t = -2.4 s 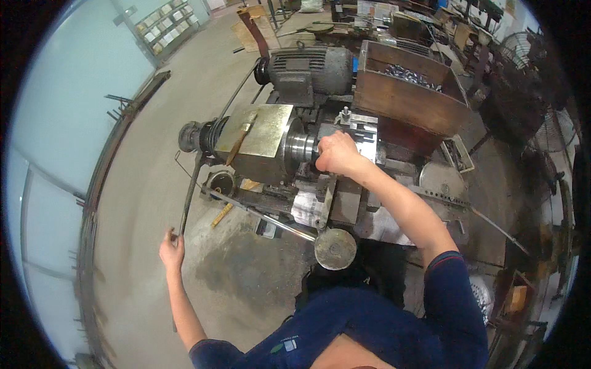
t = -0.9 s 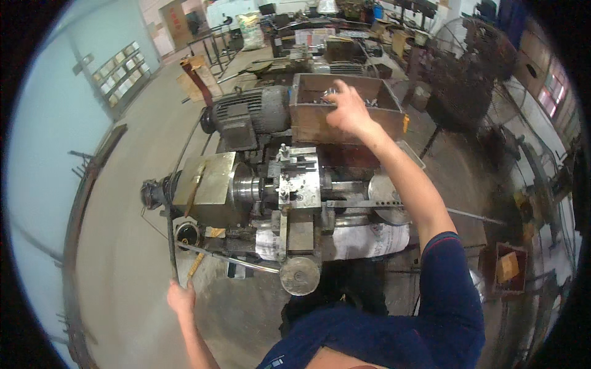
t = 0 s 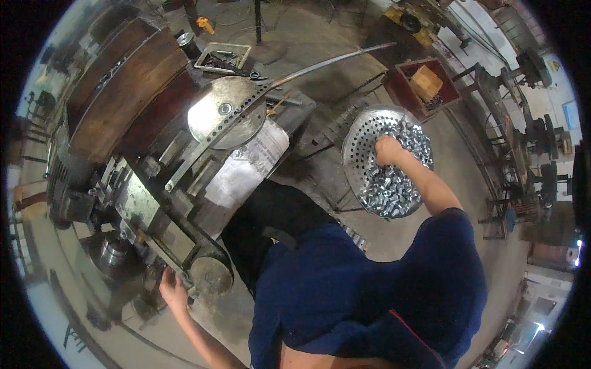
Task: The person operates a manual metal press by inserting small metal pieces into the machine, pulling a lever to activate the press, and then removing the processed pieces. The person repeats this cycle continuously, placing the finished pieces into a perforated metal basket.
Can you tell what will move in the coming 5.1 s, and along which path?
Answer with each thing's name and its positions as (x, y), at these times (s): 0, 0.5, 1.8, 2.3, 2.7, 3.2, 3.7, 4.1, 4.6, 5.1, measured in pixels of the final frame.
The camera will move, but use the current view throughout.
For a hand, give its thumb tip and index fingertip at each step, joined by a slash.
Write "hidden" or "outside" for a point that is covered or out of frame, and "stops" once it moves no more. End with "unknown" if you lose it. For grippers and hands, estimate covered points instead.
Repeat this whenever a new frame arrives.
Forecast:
long curved steel clamping lever: (120, 323) (120, 323) (120, 323) (120, 323) (181, 356) (177, 352) (162, 367) (159, 362) stops
steel lever with round hub: (166, 281) (166, 281) (166, 281) (166, 281) (166, 281) (166, 281) (166, 281) (166, 281) (173, 298) (174, 306)
steel feed lever on disc: (328, 62) (328, 62) (328, 62) (328, 62) (328, 62) (328, 62) (328, 62) (328, 62) (328, 61) (333, 115)
sliding steel tool carriage: (134, 198) (134, 198) (134, 198) (134, 198) (134, 198) (134, 198) (134, 198) (134, 198) (134, 198) (128, 210)
small shiny metal piece: hidden hidden (179, 236) (137, 235) (128, 220) (124, 224) (122, 221) (124, 229) stops
left hand: (176, 276)/(169, 267) (175, 274)/(169, 268) (172, 253)/(180, 249) (154, 300)/(144, 290) (200, 359)/(196, 361) (202, 353)/(202, 357) (177, 368)/(174, 368) (196, 290)/(188, 289) (166, 310)/(167, 310) (155, 309)/(158, 306)
right hand: (380, 158)/(381, 150) (377, 144)/(379, 141) (205, 261)/(181, 260) (160, 251)/(144, 253) (135, 229)/(132, 227) (123, 239)/(123, 228) (123, 235)/(121, 227) (218, 125)/(208, 120) (336, 66)/(332, 52) (347, 123)/(347, 114)

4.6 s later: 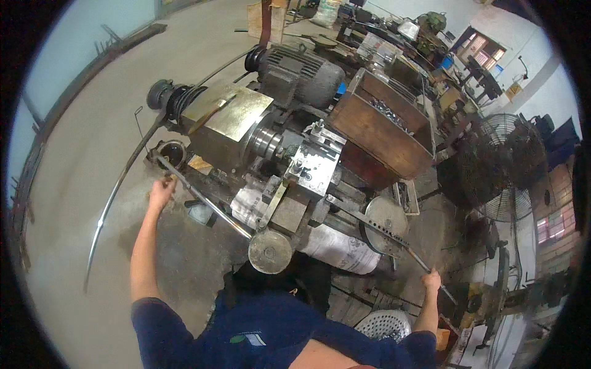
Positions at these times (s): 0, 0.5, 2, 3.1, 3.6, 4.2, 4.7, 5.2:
long curved steel clamping lever: (118, 184) (118, 184) (118, 184) (131, 169) (119, 169) (148, 171) (153, 164) (161, 135)
steel feed lever on disc: (428, 269) (395, 292) (431, 275) stops
left hand: (178, 185)/(174, 184) (177, 171)/(178, 173) (195, 211)/(188, 204) (128, 184)/(123, 174) (117, 182)/(109, 187) (144, 209)/(139, 208) (147, 189)/(149, 186) (147, 182)/(149, 180)
right hand: (425, 276)/(433, 268) (392, 304)/(397, 301) (378, 288)/(387, 278) (291, 167)/(291, 158) (279, 164)/(283, 160) (296, 165)/(300, 160) (388, 185)/(392, 166) (400, 334)/(400, 335)

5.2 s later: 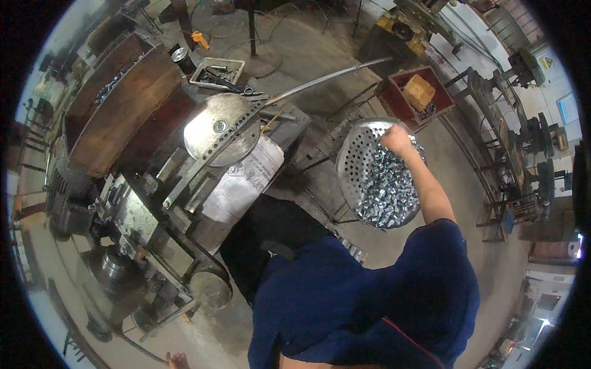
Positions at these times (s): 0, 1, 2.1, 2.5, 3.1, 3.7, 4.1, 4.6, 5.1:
long curved steel clamping lever: (127, 340) (139, 347) outside outside (171, 368) outside outside stops
steel feed lever on disc: (323, 78) (323, 78) (323, 78) (323, 78) (323, 78) (323, 78) (323, 78) (329, 77) (341, 116)
sliding steel tool carriage: (132, 212) (132, 212) (132, 212) (132, 212) (132, 212) (132, 212) (132, 212) (132, 212) (124, 221)
small shiny metal piece: hidden hidden (166, 242) (129, 231) (126, 234) (125, 230) (126, 242) stops
left hand: (166, 353)/(165, 347) (170, 359)/(167, 357) (161, 262)/(165, 265) (154, 352)/(146, 346) (204, 364)/(200, 368) outside (194, 311)/(190, 312) (166, 324)/(164, 325) (154, 310)/(157, 310)
right hand: (385, 138)/(387, 137) (359, 147)/(359, 145) (188, 269)/(170, 270) (136, 249)/(131, 245) (126, 251)/(125, 241) (123, 242)/(120, 238) (219, 125)/(214, 121) (325, 87)/(323, 77) (343, 120)/(344, 111)

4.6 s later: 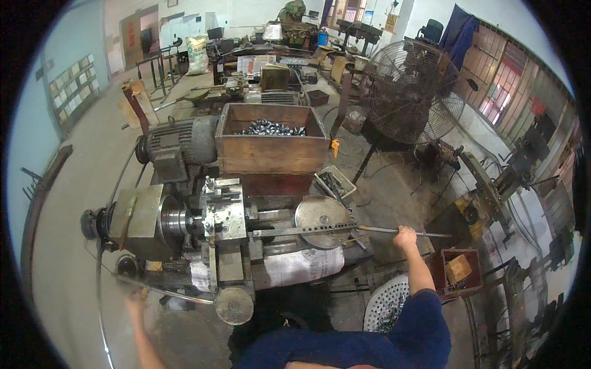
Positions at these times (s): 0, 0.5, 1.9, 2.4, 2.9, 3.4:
steel feed lever on disc: (403, 232) (396, 262) (391, 230) (385, 234) stops
left hand: (140, 291)/(136, 289) (146, 274)/(147, 276) (139, 288)/(145, 289) (185, 300)/(178, 302) (165, 310)/(160, 307) (113, 329)/(105, 327)
right hand: (396, 238)/(398, 230) (394, 267)/(399, 261) (377, 240)/(385, 224) (355, 280)/(356, 271) (291, 228)/(283, 215) (202, 234)/(203, 229)

